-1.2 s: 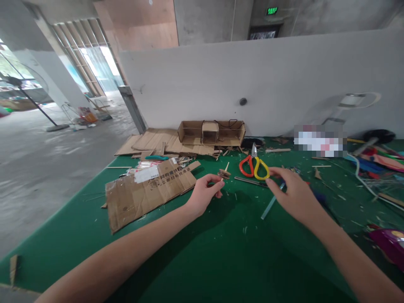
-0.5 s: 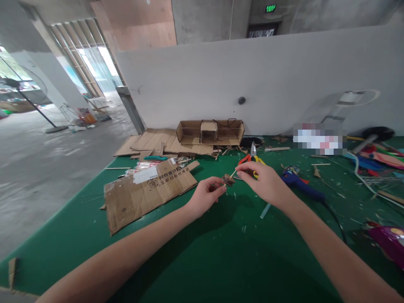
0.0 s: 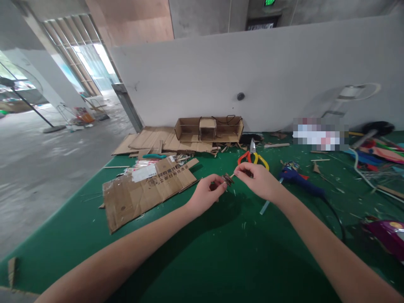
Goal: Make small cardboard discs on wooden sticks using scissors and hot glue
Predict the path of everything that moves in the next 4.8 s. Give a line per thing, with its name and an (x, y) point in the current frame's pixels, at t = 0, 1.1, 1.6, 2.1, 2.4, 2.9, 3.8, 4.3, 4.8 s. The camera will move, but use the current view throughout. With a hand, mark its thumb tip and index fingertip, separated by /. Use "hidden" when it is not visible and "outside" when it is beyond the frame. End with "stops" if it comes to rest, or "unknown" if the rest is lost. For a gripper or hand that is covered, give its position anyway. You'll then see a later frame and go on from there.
cardboard discs on a wooden stick: (228, 179) (234, 181) (232, 182) (230, 181) (218, 170) stops
blue hot glue gun: (302, 182) (302, 182) (302, 182) (302, 182) (290, 176) (293, 164) (252, 181) stops
left hand: (228, 184)/(225, 187) (228, 187)/(226, 188) (225, 186)/(227, 186) (225, 184)/(224, 185) (217, 172)/(216, 173) (216, 170)/(215, 171) (216, 171)/(215, 172) (216, 171)/(215, 174) (216, 170)/(215, 176)
right hand: (236, 171)/(235, 176) (237, 179)/(237, 183) (236, 181)/(236, 187) (242, 179)/(240, 178) (299, 185)/(295, 178) (274, 168)/(278, 172) (241, 187)/(241, 185) stops

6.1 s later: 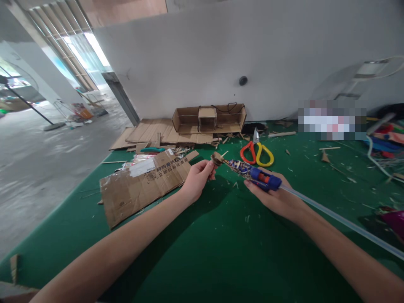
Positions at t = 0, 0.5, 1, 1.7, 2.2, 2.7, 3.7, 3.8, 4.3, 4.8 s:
cardboard discs on a wooden stick: (217, 158) (220, 160) (217, 159) (239, 177) (242, 179) (246, 177) (221, 157) (224, 157) (237, 170) (238, 174)
blue hot glue gun: (259, 176) (264, 173) (299, 157) (278, 159) (270, 164) (272, 164) (283, 157) (282, 158) (269, 163) (270, 163)
left hand: (215, 160)/(216, 170) (218, 162)/(216, 171) (215, 161)/(218, 168) (235, 177)/(236, 189) (241, 175)/(237, 173) (245, 175)/(243, 178) (218, 152)/(217, 154) (219, 153)/(218, 155) (229, 164)/(228, 168) (232, 174)/(231, 177)
right hand: (245, 183)/(244, 179) (248, 178)/(249, 178) (275, 155)/(274, 161) (251, 170)/(254, 168) (250, 172)/(254, 170) (251, 171)/(255, 166) (263, 160)/(263, 163) (260, 161)/(260, 161) (248, 171)/(252, 172) (249, 172)/(251, 174)

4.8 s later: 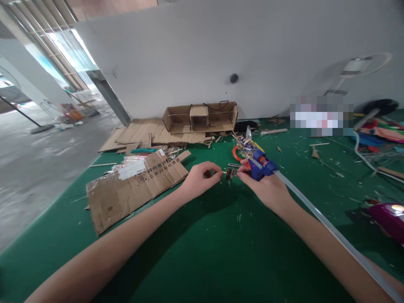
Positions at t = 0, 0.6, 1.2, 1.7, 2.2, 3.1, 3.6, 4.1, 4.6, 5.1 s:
cardboard discs on a wooden stick: (229, 173) (229, 176) (226, 173) (214, 158) stops
blue hot glue gun: (258, 162) (257, 163) (263, 160) (262, 166) (254, 170) stops
left hand: (223, 173)/(222, 176) (221, 176)/(223, 177) (218, 175)/(221, 178) (211, 165)/(210, 166) (213, 167)/(211, 168) stops
right hand: (240, 171)/(241, 172) (238, 172)/(240, 171) (245, 166)/(246, 165) (245, 174)/(248, 178) (242, 177)/(245, 182) (240, 179)/(246, 184) (240, 179)/(244, 182) (240, 180)/(242, 179) (240, 180)/(243, 181) (239, 181)/(240, 179)

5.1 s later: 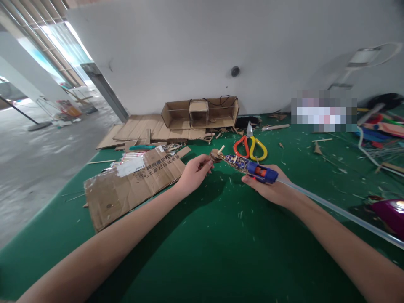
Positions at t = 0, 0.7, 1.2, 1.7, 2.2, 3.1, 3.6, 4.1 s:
blue hot glue gun: (256, 169) (255, 170) (255, 171) (252, 171) (251, 172) stops
right hand: (241, 177)/(241, 176) (241, 177)/(242, 178) (241, 178)/(247, 182) (240, 179)/(244, 180) (239, 179)/(244, 181) (238, 181)/(240, 179) stops

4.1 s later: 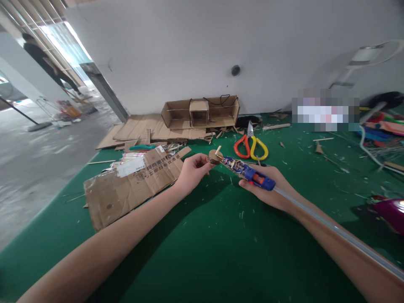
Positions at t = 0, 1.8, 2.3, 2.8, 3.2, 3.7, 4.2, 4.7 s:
cardboard discs on a wooden stick: (215, 157) (213, 151) (215, 154) (217, 163) (213, 163) stops
blue hot glue gun: (251, 174) (260, 161) (311, 153) (317, 161) stops
slim metal craft knife: hidden (247, 162) (247, 162) (247, 162) (246, 163) (271, 144) (225, 184) (228, 174)
left hand: (215, 163)/(210, 166) (210, 156)/(210, 163) (209, 156)/(207, 157) (213, 159)/(214, 163) (211, 160)/(213, 161) (213, 160)/(214, 158) (212, 154)/(212, 156) (213, 154)/(213, 155)
right hand: (239, 180)/(240, 178) (260, 168)/(258, 159) (312, 156)/(316, 155) (251, 168)/(252, 167) (254, 166)/(253, 167) (265, 152)/(259, 148) (235, 185)/(232, 185) (237, 173)/(240, 177)

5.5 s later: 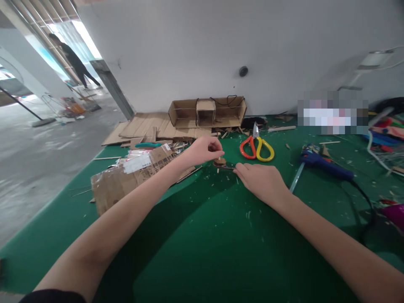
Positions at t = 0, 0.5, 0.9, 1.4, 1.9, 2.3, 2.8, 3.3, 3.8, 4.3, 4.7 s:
right hand: (237, 170)/(245, 175) (236, 172)/(245, 177) (236, 175)/(244, 177) (237, 173)/(244, 176) (237, 175)/(245, 181) (234, 178)/(243, 182) (235, 178)/(243, 182) (236, 174)/(245, 180) (235, 174)/(244, 179) (234, 179)/(241, 182) (237, 175)/(246, 181)

